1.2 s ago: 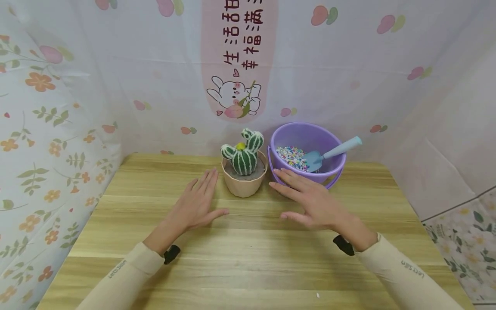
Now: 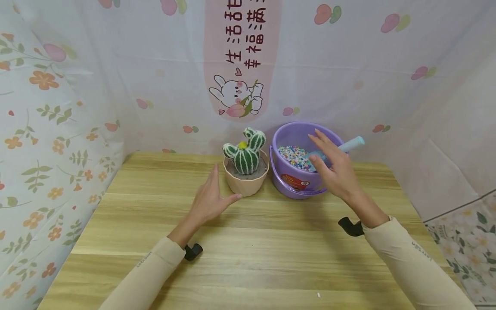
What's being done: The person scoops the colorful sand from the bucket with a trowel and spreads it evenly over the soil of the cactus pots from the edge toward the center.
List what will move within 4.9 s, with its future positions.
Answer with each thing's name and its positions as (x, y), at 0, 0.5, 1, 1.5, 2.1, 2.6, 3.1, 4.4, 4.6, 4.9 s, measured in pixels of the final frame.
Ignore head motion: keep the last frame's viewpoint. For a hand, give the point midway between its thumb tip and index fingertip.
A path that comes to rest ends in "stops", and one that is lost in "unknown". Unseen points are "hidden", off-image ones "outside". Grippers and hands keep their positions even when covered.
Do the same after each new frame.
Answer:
light blue trowel: (339, 150) (339, 150) (339, 150) (339, 150) (329, 152) (325, 150) (322, 149) (321, 146) stops
left hand: (230, 179) (232, 174) (243, 174) (258, 176) (269, 173) (278, 170) (285, 167) (293, 159) stops
right hand: (313, 145) (341, 127) (354, 120) (367, 119) (368, 118) (356, 120) (342, 127) (339, 123) (341, 123) (344, 122)

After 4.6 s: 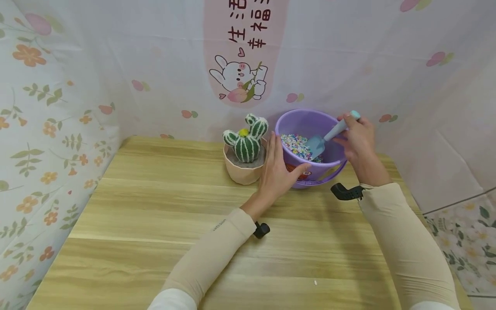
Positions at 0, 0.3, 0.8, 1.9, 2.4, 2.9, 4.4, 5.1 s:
light blue trowel: (329, 136) (333, 135) (330, 133) (327, 133) (324, 132) (322, 133) (317, 135) (315, 134)
right hand: (349, 112) (352, 111) (347, 109) (347, 111) (343, 110) (338, 111) stops

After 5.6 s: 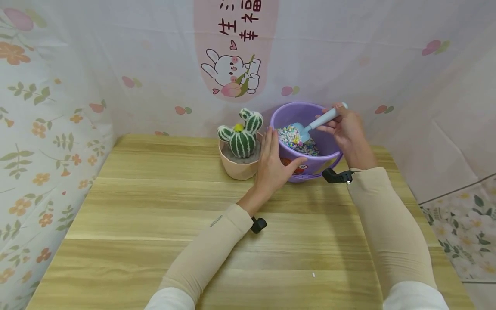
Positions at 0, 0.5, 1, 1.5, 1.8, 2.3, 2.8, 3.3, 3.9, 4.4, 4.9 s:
light blue trowel: (312, 125) (316, 121) (319, 115) (325, 111) (323, 112) (325, 110) (325, 114) (321, 120) (317, 124) (313, 129) (308, 133)
scoopful of colorful sand: (290, 136) (292, 130) (297, 118) (304, 110) (302, 112) (302, 111) (303, 114) (297, 119) (293, 125) (288, 129) (284, 135)
right hand: (340, 104) (348, 103) (354, 101) (360, 101) (358, 99) (366, 98) (367, 103) (362, 110) (359, 114) (352, 117) (349, 120)

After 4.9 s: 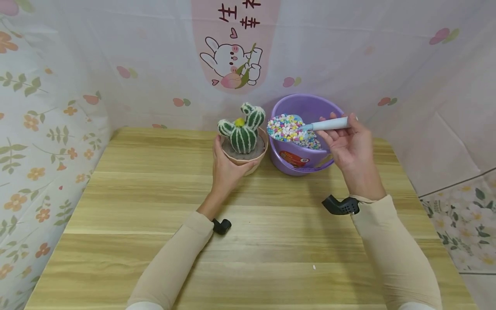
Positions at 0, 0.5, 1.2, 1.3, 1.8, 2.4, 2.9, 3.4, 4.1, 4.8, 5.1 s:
light blue trowel: (311, 127) (309, 133) (304, 140) (303, 141) (297, 149) (294, 156) (287, 157) (289, 161) (290, 161) (287, 159) (287, 158)
cactus in a beige pot: (243, 146) (242, 150) (240, 155) (239, 155) (236, 160) (234, 163) (230, 165) (228, 166) (228, 168) stops
scoopful of colorful sand: (286, 128) (282, 136) (278, 141) (278, 143) (271, 152) (267, 159) (260, 161) stops
left hand: (240, 146) (239, 151) (236, 155) (235, 157) (233, 160) (230, 163) (225, 165) (223, 167) stops
right hand: (353, 113) (351, 120) (345, 126) (345, 127) (339, 138) (333, 144) (326, 145) (327, 149) (327, 150) (323, 145) (322, 143)

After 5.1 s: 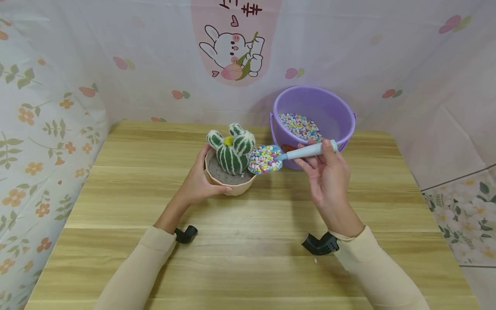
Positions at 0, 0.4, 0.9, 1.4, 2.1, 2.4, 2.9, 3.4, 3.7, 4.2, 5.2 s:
light blue trowel: (289, 154) (288, 152) (286, 150) (286, 149) (284, 147) (284, 147) (283, 145) (283, 144) (283, 143) (283, 142) (287, 141)
right hand: (326, 139) (323, 133) (320, 131) (320, 129) (317, 125) (316, 125) (314, 122) (314, 120) (313, 120) (314, 118) (318, 116)

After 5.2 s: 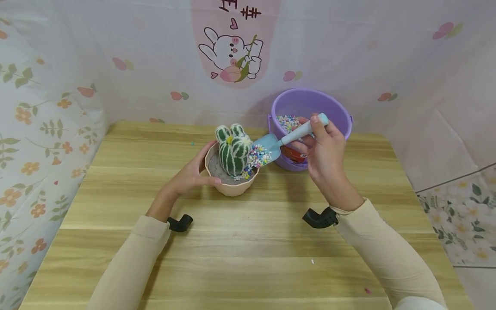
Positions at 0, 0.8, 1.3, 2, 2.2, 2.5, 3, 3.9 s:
light blue trowel: (285, 140) (284, 135) (281, 134) (277, 133) (277, 136) (277, 141) (279, 138) (299, 120)
scoopful of colorful sand: (257, 158) (249, 174) stops
right hand: (315, 116) (314, 111) (306, 111) (294, 111) (295, 113) (292, 116) (291, 112) (322, 91)

